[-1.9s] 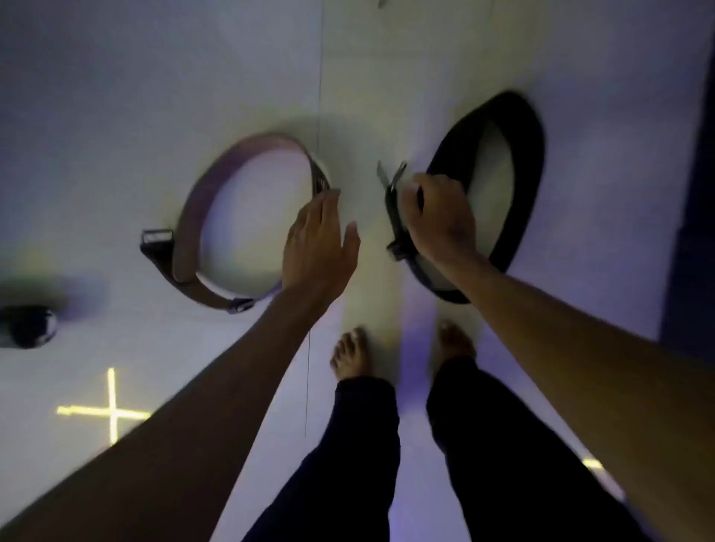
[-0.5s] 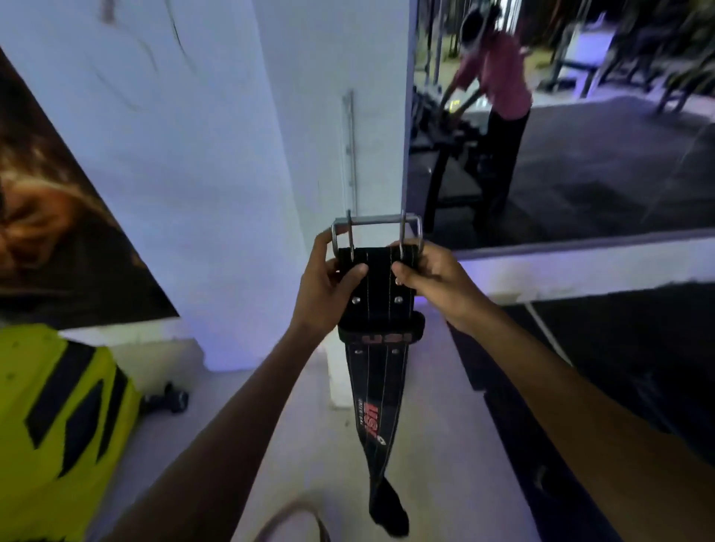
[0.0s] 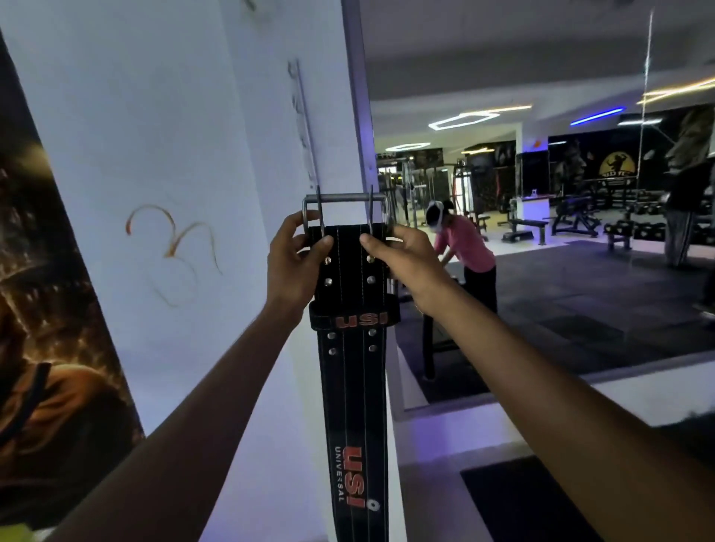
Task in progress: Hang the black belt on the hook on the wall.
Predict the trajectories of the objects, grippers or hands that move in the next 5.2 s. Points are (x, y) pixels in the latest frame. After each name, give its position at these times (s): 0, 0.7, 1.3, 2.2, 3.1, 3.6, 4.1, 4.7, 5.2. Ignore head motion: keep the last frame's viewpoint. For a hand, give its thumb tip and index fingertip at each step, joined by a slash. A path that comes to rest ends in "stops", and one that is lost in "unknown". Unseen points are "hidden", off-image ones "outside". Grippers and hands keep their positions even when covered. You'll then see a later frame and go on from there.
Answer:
black USI weightlifting belt: (354, 397) (369, 349) (357, 350) (349, 332) (365, 336) (363, 341) (366, 346) (369, 335) (326, 334)
left hand: (326, 240)/(321, 219) (318, 151)/(312, 146) (314, 137)/(308, 133) (301, 142)/(293, 140) (356, 338)/(357, 330) (327, 287)/(345, 309) (311, 180)/(274, 138) (322, 192)/(311, 174) (290, 204)/(277, 185)
right hand: (364, 242)/(366, 240) (378, 293)/(380, 282) (354, 290)/(360, 280) (332, 132)/(340, 132) (337, 140)/(347, 139) (351, 160)/(359, 157) (346, 164)/(377, 145) (359, 183)/(364, 155) (324, 202)/(328, 195)

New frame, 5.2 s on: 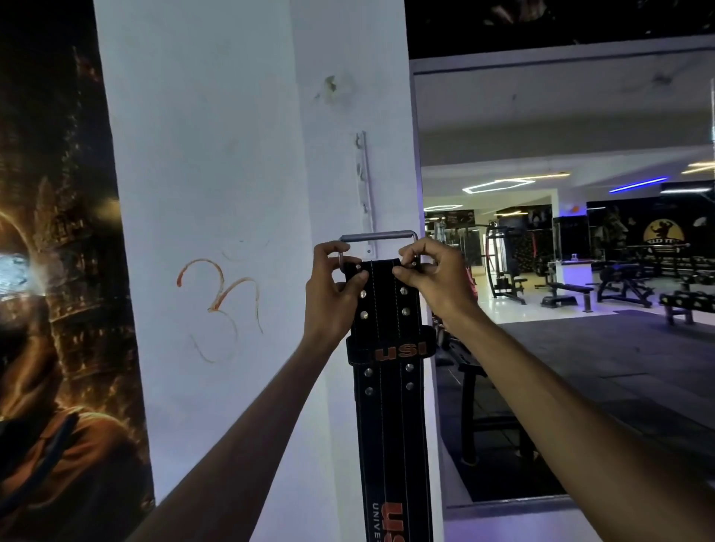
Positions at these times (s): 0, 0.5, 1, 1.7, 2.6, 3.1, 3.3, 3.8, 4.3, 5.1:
black USI weightlifting belt: (392, 430) (356, 414) (367, 386) (385, 356) (381, 353) (381, 353) (381, 353) (382, 356) (382, 360) (372, 426)
left hand: (360, 274)/(348, 253) (332, 274)/(321, 245) (349, 263)/(343, 235) (364, 260)/(362, 254) (359, 264)/(346, 242) (359, 252)/(355, 256) (359, 252)/(355, 257) (357, 278)/(357, 273) (356, 292)/(359, 290) outside
right hand: (399, 274)/(406, 267) (370, 273)/(384, 245) (381, 263)/(396, 235) (387, 253)/(397, 231) (382, 258)/(392, 238) (382, 253)/(387, 251) (382, 250)/(387, 252) (388, 286)/(395, 265) (391, 290)/(399, 275) outside

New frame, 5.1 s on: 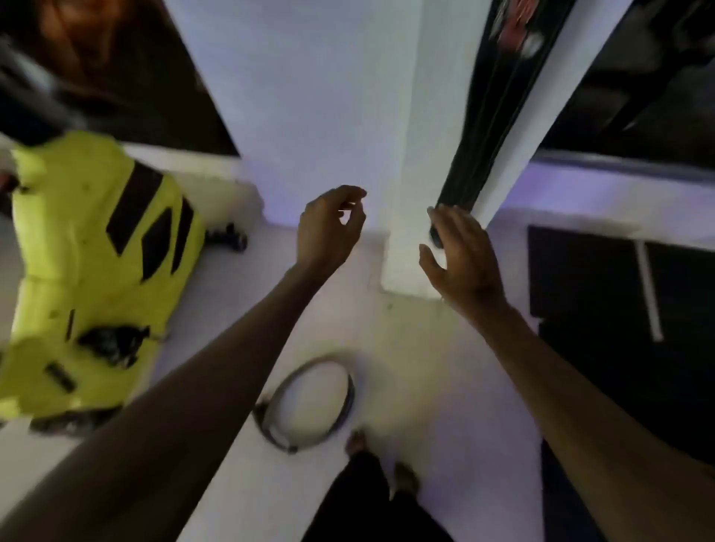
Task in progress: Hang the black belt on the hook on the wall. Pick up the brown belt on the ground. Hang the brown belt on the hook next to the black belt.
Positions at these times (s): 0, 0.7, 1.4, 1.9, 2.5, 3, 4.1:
brown-lined Rishi Fitness belt: (306, 403) (306, 403) (297, 399) (284, 358) (351, 344) (551, 255) outside
left hand: (356, 209)/(364, 202) (243, 435)/(248, 430) (241, 411)/(246, 421) (250, 312)/(253, 329) (212, 190)/(206, 164) unknown
right hand: (426, 245)/(435, 214) (276, 441)/(279, 428) (274, 430)/(274, 425) (299, 378)/(293, 370) (330, 357)/(327, 335) unknown

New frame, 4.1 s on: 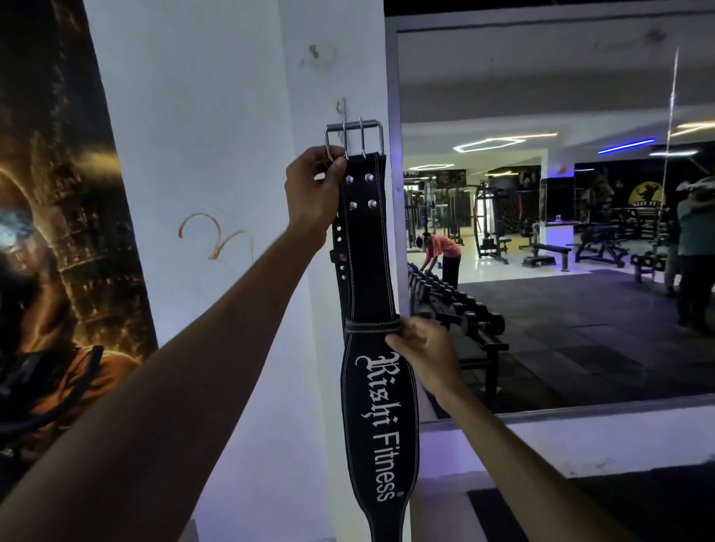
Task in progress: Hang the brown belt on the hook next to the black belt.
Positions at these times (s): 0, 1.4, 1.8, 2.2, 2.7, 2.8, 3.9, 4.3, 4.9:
brown-lined Rishi Fitness belt: (374, 341) (385, 357) (398, 367) (395, 388) (392, 381) (393, 381) (399, 365) (378, 328) (355, 269)
left hand: (339, 164)/(345, 156) (367, 193)/(344, 172) (386, 346)/(377, 360) (388, 402)/(389, 398) (379, 413)/(382, 412) (379, 406)/(384, 405) (375, 228)/(368, 207) (357, 218)/(363, 205) (337, 169)/(329, 154)
right hand: (387, 341)/(392, 335) (382, 185)/(386, 177) (398, 199)/(403, 188) (393, 226)/(397, 216) (395, 225)/(401, 215) (395, 225)/(401, 214) (396, 221)/(403, 207) (375, 206)/(372, 204) (349, 161)/(348, 162)

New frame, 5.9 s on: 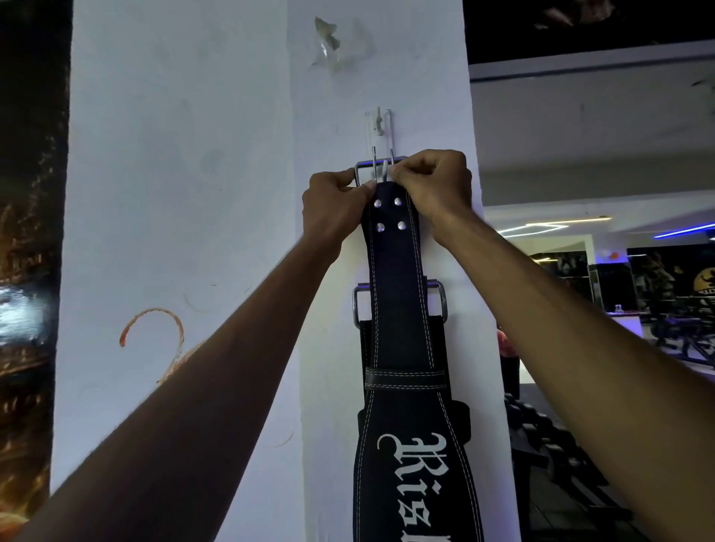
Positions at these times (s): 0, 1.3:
brown-lined Rishi Fitness belt: (407, 386) (407, 405)
left hand: (377, 184)/(365, 178) (361, 238)/(367, 238)
right hand: (391, 169)/(392, 172) (411, 235)/(415, 216)

